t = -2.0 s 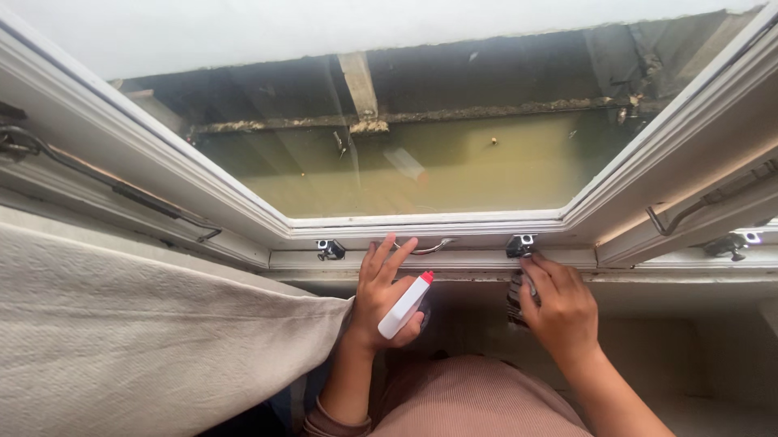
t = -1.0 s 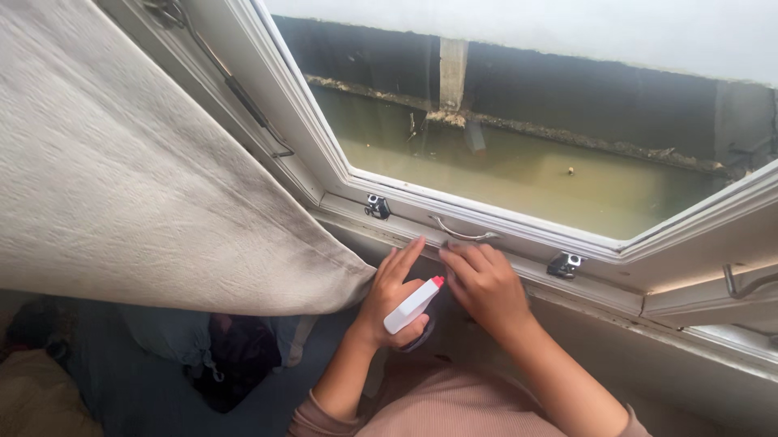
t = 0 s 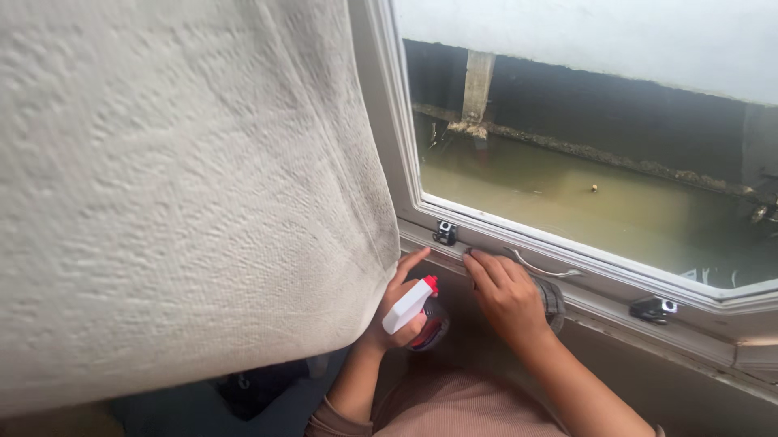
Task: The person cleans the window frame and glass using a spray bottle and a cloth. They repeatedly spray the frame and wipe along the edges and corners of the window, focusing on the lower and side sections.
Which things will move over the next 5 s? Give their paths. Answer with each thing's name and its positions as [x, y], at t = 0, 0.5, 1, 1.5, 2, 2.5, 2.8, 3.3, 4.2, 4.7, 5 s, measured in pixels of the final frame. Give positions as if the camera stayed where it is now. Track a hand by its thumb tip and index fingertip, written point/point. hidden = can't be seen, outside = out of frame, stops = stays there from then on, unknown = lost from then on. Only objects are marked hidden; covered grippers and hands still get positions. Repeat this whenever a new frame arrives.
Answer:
spray bottle with white head and red nozzle: [416, 314] [399, 300] [413, 303] [416, 301] [419, 303] [419, 304] [420, 304] [425, 308] [437, 321] [451, 312] [451, 312]
grey checked cloth: [548, 301] [565, 323] [525, 302] [524, 292] [531, 299] [531, 302] [557, 323] [546, 318] [517, 331] [506, 308] [508, 318]
left hand: [422, 319]/[429, 295] [408, 305]/[411, 282] [425, 312]/[429, 286] [431, 311]/[436, 280] [433, 313]/[436, 285] [431, 315]/[438, 286] [432, 318]/[439, 290] [436, 320]/[444, 292] [440, 332]/[456, 311] [463, 329]/[475, 304] [455, 326]/[474, 305]
right hand: [479, 284]/[466, 257] [493, 292]/[487, 272] [458, 272]/[455, 247] [456, 264]/[454, 247] [462, 270]/[462, 256] [462, 274]/[464, 262] [483, 289]/[485, 274] [479, 281]/[481, 269] [524, 293]/[523, 282] [511, 275]/[518, 267] [513, 281]/[519, 272]

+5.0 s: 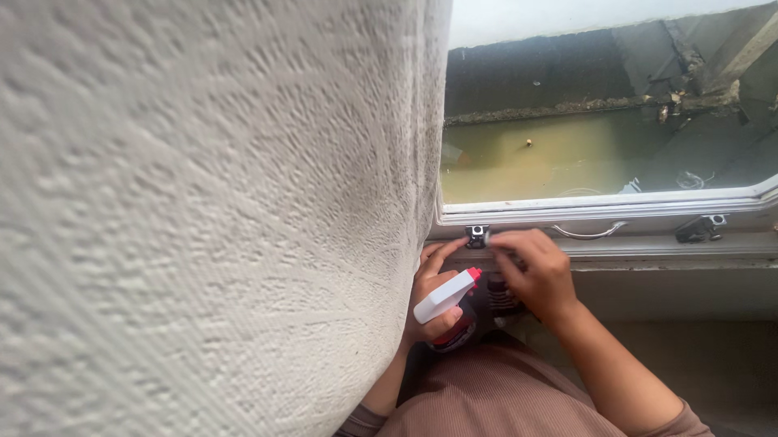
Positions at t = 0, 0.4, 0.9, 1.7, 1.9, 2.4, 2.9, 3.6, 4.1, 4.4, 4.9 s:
grey checked cloth: [502, 289] [497, 273] [486, 280] [488, 286] [546, 279] [498, 269] [571, 256] [576, 249] [590, 258] [571, 259] [580, 276]
left hand: [455, 318]/[467, 289] [458, 314]/[467, 285] [451, 296]/[466, 250] [449, 303]/[450, 247] [450, 303]/[450, 244] [450, 297]/[451, 246] [446, 294]/[454, 265] [457, 302]/[455, 253] [444, 301]/[446, 253] [441, 302]/[443, 255] [437, 303]/[442, 257]
right hand: [494, 251]/[494, 242] [484, 253]/[486, 244] [476, 252]/[482, 237] [475, 259]/[469, 246] [470, 254]/[468, 244] [496, 245]/[483, 226] [498, 242]/[484, 229] [486, 261]/[492, 250] [511, 253]/[497, 243] [492, 250]/[488, 241] [500, 262]/[494, 254]

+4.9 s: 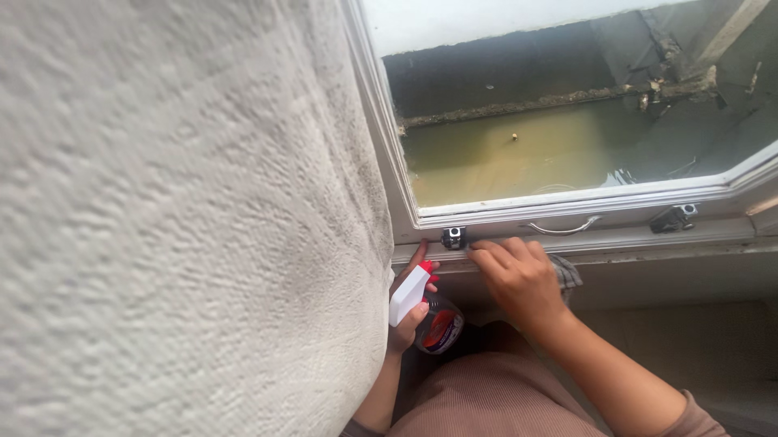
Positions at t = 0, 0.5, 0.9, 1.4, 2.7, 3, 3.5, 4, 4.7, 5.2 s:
spray bottle with white head and red nozzle: [428, 313] [423, 316] [425, 316] [412, 317] [450, 320] [473, 313] [464, 320] [473, 319] [436, 314] [421, 316]
grey checked cloth: [563, 273] [606, 256] [622, 274] [577, 261] [562, 252] [559, 244] [531, 253] [545, 251] [611, 268] [540, 289]
left hand: [425, 306]/[429, 259] [417, 308]/[429, 261] [419, 309]/[430, 259] [405, 311]/[415, 265] [447, 314]/[440, 273] [469, 312]/[451, 267] [460, 318]/[439, 282] [466, 319]/[454, 286] [440, 319]/[442, 276] [424, 322]/[439, 287]
right hand: [486, 262]/[480, 255] [528, 246]/[518, 234] [537, 244]/[534, 234] [574, 235]/[576, 232] [484, 271]/[470, 259] [484, 271]/[476, 262] [461, 279]/[461, 273] [461, 280]/[457, 269] [531, 262]/[529, 264] [467, 287]/[459, 268]

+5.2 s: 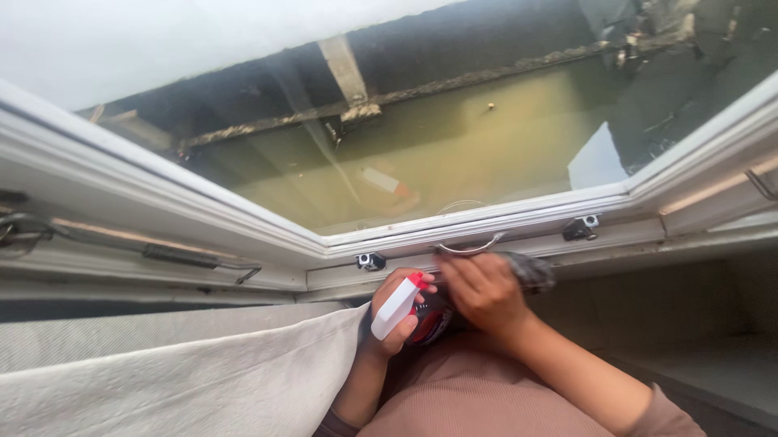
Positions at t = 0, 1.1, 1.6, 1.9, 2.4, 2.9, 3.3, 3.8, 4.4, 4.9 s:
spray bottle with white head and red nozzle: [410, 312] [429, 311] [486, 316] [554, 314] [612, 297] [647, 288] [682, 287] [688, 278] stops
grey checked cloth: [529, 272] [671, 282] [690, 283] [762, 269] outside outside outside outside outside outside
left hand: [414, 318]/[426, 279] [435, 322]/[444, 294] [495, 329]/[502, 305] [563, 330]/[570, 305] [628, 309]/[622, 287] [663, 297]/[652, 276] [698, 299]/[696, 267] [696, 287]/[702, 258] [690, 285]/[688, 259] [690, 282]/[693, 256]
right hand: [454, 276]/[445, 257] [610, 254]/[602, 233] [622, 258]/[616, 239] [679, 254]/[671, 244] [757, 241]/[747, 224] outside [771, 228]/[762, 206] [763, 232]/[754, 210] outside outside

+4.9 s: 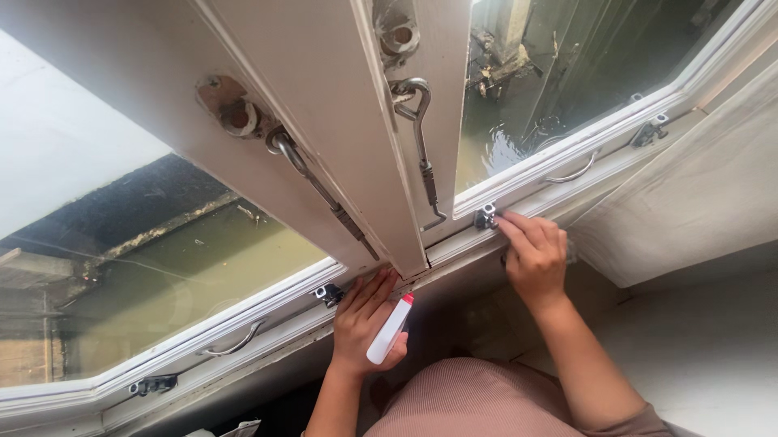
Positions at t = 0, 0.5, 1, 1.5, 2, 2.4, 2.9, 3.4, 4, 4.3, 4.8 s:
spray bottle with white head and red nozzle: [389, 330] [390, 334] [359, 372] [273, 415] outside outside outside outside outside [281, 414] [319, 381]
grey checked cloth: [566, 251] [507, 265] [431, 315] [434, 348] [375, 366] [305, 382] [282, 379] [265, 386] [391, 358] [394, 354] [410, 337]
left hand: [396, 333]/[397, 307] [397, 337]/[397, 311] [368, 378]/[366, 352] [285, 418]/[288, 392] outside/[219, 420] outside/[181, 434] outside/[179, 429] outside/[206, 427] outside/[242, 414] [289, 419]/[284, 394] [329, 388]/[317, 366]
right hand: [518, 232]/[503, 217] [523, 241]/[511, 216] [445, 290]/[427, 276] [402, 323]/[384, 308] [348, 351]/[327, 338] [317, 360]/[296, 348] [289, 363]/[265, 350] [234, 386]/[205, 376] [360, 328]/[345, 311] [358, 330]/[338, 314] [372, 323]/[349, 309]

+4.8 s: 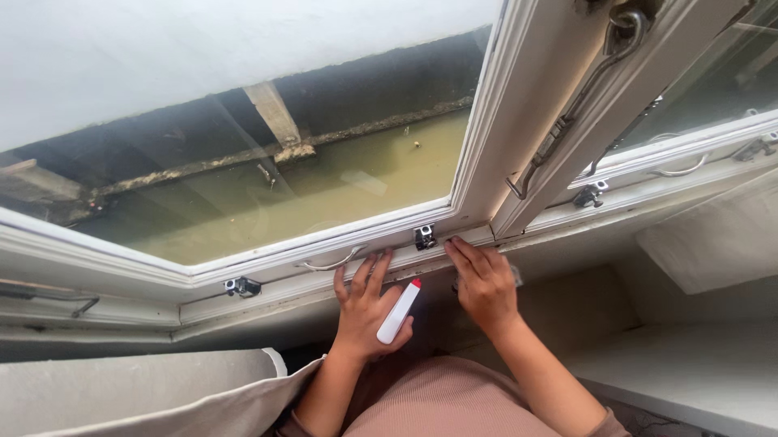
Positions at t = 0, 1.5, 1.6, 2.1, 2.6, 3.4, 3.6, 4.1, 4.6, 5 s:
spray bottle with white head and red nozzle: [400, 312] [388, 339] [368, 350] [259, 371] [242, 366] [260, 376] [253, 375] [262, 368] [274, 358] [295, 357]
grey checked cloth: [513, 277] [478, 300] [471, 303] [397, 301] [419, 289] [369, 278] [421, 277] [379, 286] [427, 286] [423, 284]
left hand: [410, 320]/[399, 298] [396, 345]/[391, 320] [379, 357]/[375, 330] [273, 370]/[261, 346] [257, 365]/[241, 344] [271, 380]/[264, 347] [266, 379]/[258, 350] [275, 376]/[272, 346] [286, 364]/[283, 337] [306, 366]/[304, 339]
right hand: [468, 262]/[453, 242] [492, 276]/[475, 259] [483, 280]/[465, 264] [357, 304]/[336, 298] [370, 288]/[354, 278] [308, 293]/[297, 285] [356, 268]/[349, 265] [318, 279]/[302, 269] [378, 265]/[365, 252] [378, 273]/[360, 261]

